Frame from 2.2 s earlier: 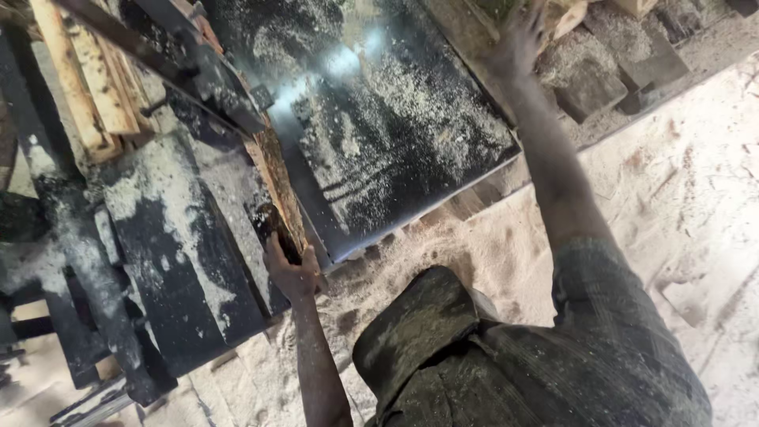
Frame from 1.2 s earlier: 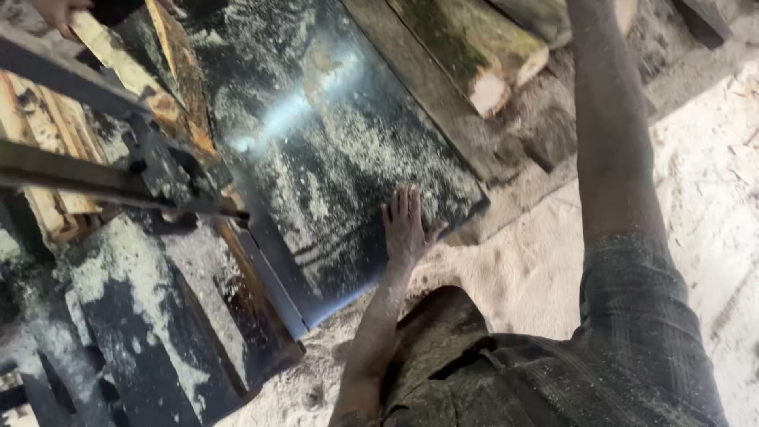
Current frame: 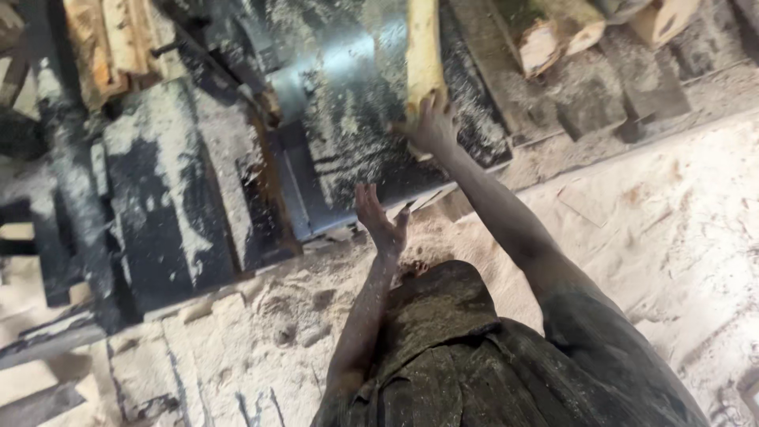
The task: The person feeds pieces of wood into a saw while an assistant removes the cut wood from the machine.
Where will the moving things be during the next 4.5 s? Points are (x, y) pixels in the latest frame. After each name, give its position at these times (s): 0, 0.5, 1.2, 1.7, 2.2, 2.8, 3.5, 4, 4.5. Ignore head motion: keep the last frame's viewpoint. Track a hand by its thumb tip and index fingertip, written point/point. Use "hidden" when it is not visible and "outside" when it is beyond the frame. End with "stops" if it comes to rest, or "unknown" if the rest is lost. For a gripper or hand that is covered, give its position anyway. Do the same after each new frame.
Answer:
long pale yellow timber: (423, 53) (399, 170) (338, 247) (325, 239) (334, 224) (325, 205) (314, 187) (303, 153) (291, 132)
left hand: (406, 211)/(369, 184) (428, 309)/(398, 270) (414, 396)/(374, 345) (401, 393)/(366, 341) (402, 375)/(363, 338) (388, 343)/(354, 308) (377, 309)/(333, 266) (366, 268)/(318, 222) (338, 235)/(300, 219)
right hand: (389, 137)/(419, 93) (406, 262)/(421, 212) (393, 381)/(410, 309) (381, 376)/(399, 304) (392, 369)/(404, 302) (377, 336)/(379, 277) (353, 292)/(370, 228) (337, 248)/(356, 184) (411, 79)/(428, 38)

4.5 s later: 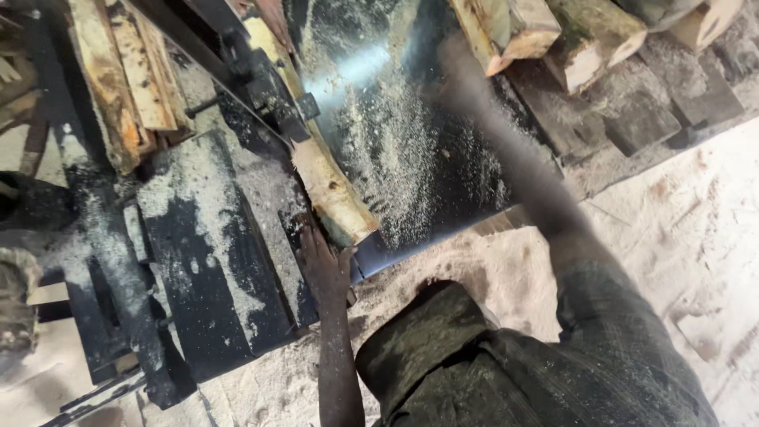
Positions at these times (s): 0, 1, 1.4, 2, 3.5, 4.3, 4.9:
long pale yellow timber: (306, 148) hidden hidden (457, 144) (457, 144) (408, 295) (343, 324)
curved tan plank: (480, 32) (404, 243) (391, 344) (336, 302) (291, 163) (370, 149) (431, 138)
left hand: (353, 246)/(314, 231) (424, 322)/(413, 285) outside/(435, 396) (405, 397)/(356, 363) (336, 233)/(302, 203) (444, 403)/(433, 368) (412, 416)/(405, 391)
right hand: (424, 88)/(441, 46) (434, 336)/(439, 290) outside/(452, 369) (386, 347)/(395, 305) (314, 179)/(322, 152) (411, 358)/(437, 298) (369, 387)/(385, 315)

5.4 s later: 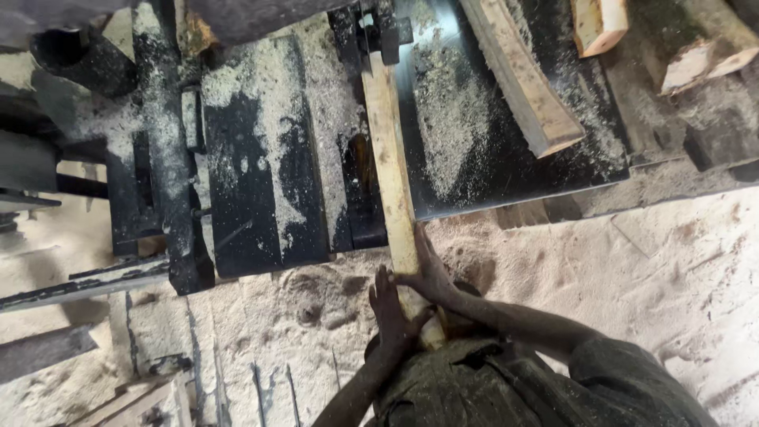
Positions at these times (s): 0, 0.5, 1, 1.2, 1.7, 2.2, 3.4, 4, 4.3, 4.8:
long pale yellow timber: (394, 184) (389, 160) (384, 141) (385, 139) (393, 134) (399, 114) hidden hidden (553, 90) (553, 90)
curved tan plank: (519, 71) (519, 71) (519, 71) (519, 71) (519, 71) (519, 71) (469, 140) (414, 215) (413, 192) (409, 143)
left hand: (431, 303)/(384, 266) (418, 267)/(379, 236) (406, 238)/(371, 209) (401, 228)/(369, 200) (419, 273)/(393, 244) (419, 232)/(390, 204) (481, 274)/(450, 224) (443, 345)/(425, 321) (430, 324)/(416, 305) (418, 271)/(402, 247)
right hand: (389, 280)/(419, 220) (384, 240)/(415, 189) (377, 211)/(406, 164) (376, 196)/(402, 151) (409, 260)/(425, 243) (419, 205)/(427, 177) (455, 222)/(490, 172) (417, 331)/(447, 262) (414, 310)/(444, 245) (400, 247)/(432, 189)

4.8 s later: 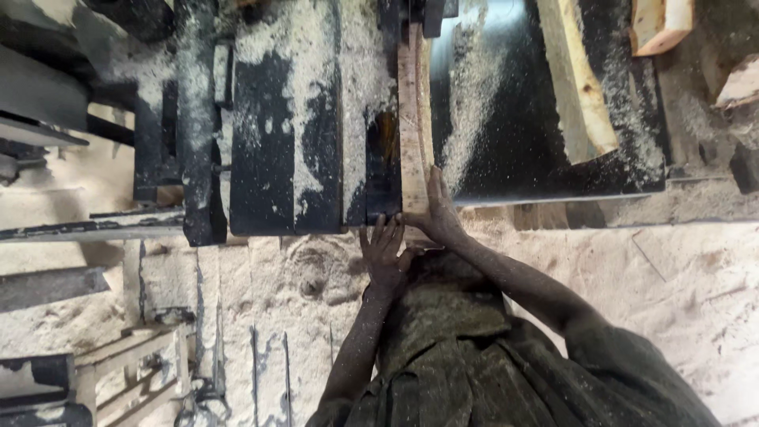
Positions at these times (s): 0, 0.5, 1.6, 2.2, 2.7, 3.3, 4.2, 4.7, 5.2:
long pale yellow timber: (575, 74) (575, 74) (575, 74) (435, 232) (412, 206) (413, 175) (414, 147) (411, 120) (406, 84)
curved tan plank: (414, 119) (414, 128) (556, 86) stops
left hand: (413, 248)/(400, 223) (418, 246)/(396, 225) (407, 193)/(388, 168) (457, 366)/(443, 317) (427, 338)/(424, 305) (424, 313)/(422, 277) (438, 290)/(418, 251) (428, 241)/(411, 211) (425, 177)/(399, 141)
right hand: (399, 224)/(436, 170) (434, 202)/(433, 186) (501, 133)/(504, 111) (423, 317)/(452, 267) (387, 288)/(426, 224) (387, 251)/(430, 198) (425, 251)/(432, 221) (430, 201)/(434, 177) (448, 111)/(457, 96)

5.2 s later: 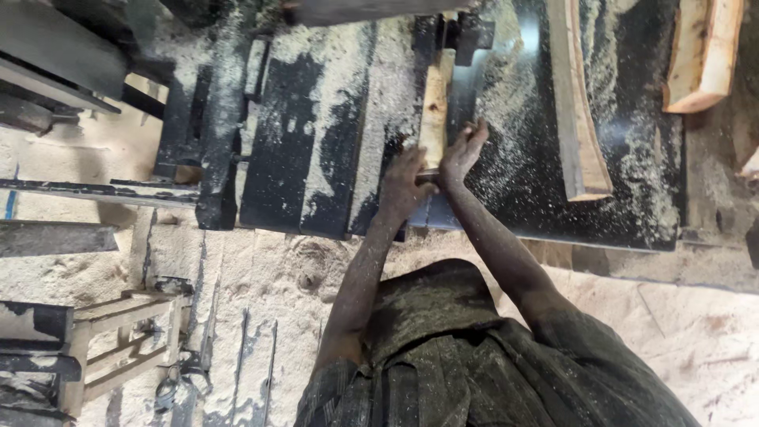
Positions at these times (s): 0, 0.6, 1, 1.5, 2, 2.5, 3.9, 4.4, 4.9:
long pale yellow timber: (436, 95) outside outside hidden hidden hidden hidden hidden hidden
curved tan plank: (573, 95) (573, 95) (573, 95) (573, 95) (573, 95) (573, 95) (496, 129) (409, 191) (410, 148)
left hand: (437, 184)/(420, 144) (265, 118)/(247, 115) (265, 113)/(256, 105) (232, 116)/(237, 118) (237, 111)/(234, 113) (199, 128)/(176, 120) (409, 248)/(386, 208) (412, 314)/(394, 271) (392, 278)/(393, 247)
right hand: (471, 128)/(482, 115) (375, 167)/(393, 141) (369, 170)/(387, 145) (365, 179)/(387, 157) (361, 180)/(383, 162) (375, 179)/(396, 157) (486, 210)/(515, 184) (395, 298)/(424, 251) (384, 265)/(417, 219)

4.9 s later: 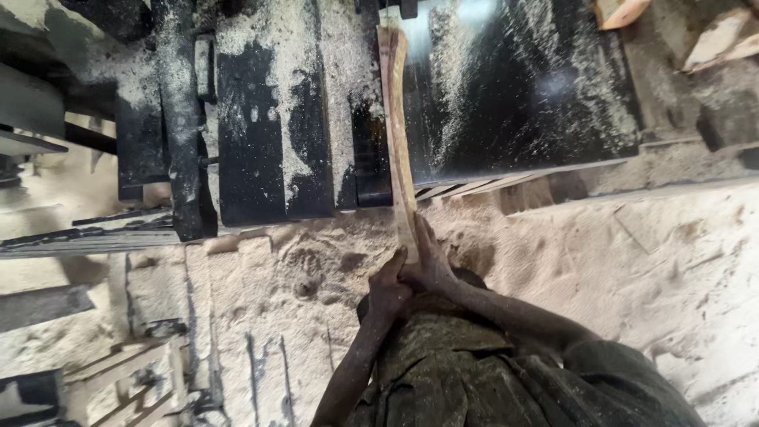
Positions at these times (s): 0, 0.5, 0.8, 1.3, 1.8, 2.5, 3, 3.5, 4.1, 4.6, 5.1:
curved tan plank: (397, 142) (412, 112) (404, 70) (396, 39) hidden hidden hidden hidden hidden hidden hidden
short orange wood block: (620, 12) (620, 12) (620, 12) outside (558, 102) (420, 165) (418, 146) (411, 128) (413, 92) (411, 70) (388, 65)
left hand: (409, 279)/(402, 247) (426, 222)/(405, 198) (410, 158)/(392, 136) (422, 219)/(400, 189) (483, 257)/(453, 208) (435, 276)/(408, 232) (438, 261)/(407, 218) (431, 247)/(404, 213) (427, 197)/(401, 163) (420, 152)/(398, 116) (385, 168)/(361, 143)
right hand: (398, 268)/(419, 213) (431, 189)/(426, 166) (424, 125)/(432, 103) (570, 14)/(586, 5) (499, 187)/(553, 169) (409, 258)/(451, 202) (405, 243)/(449, 189) (405, 223)/(443, 176) (398, 175)/(439, 127) (390, 131)/(434, 83) (498, 69)/(528, 31)

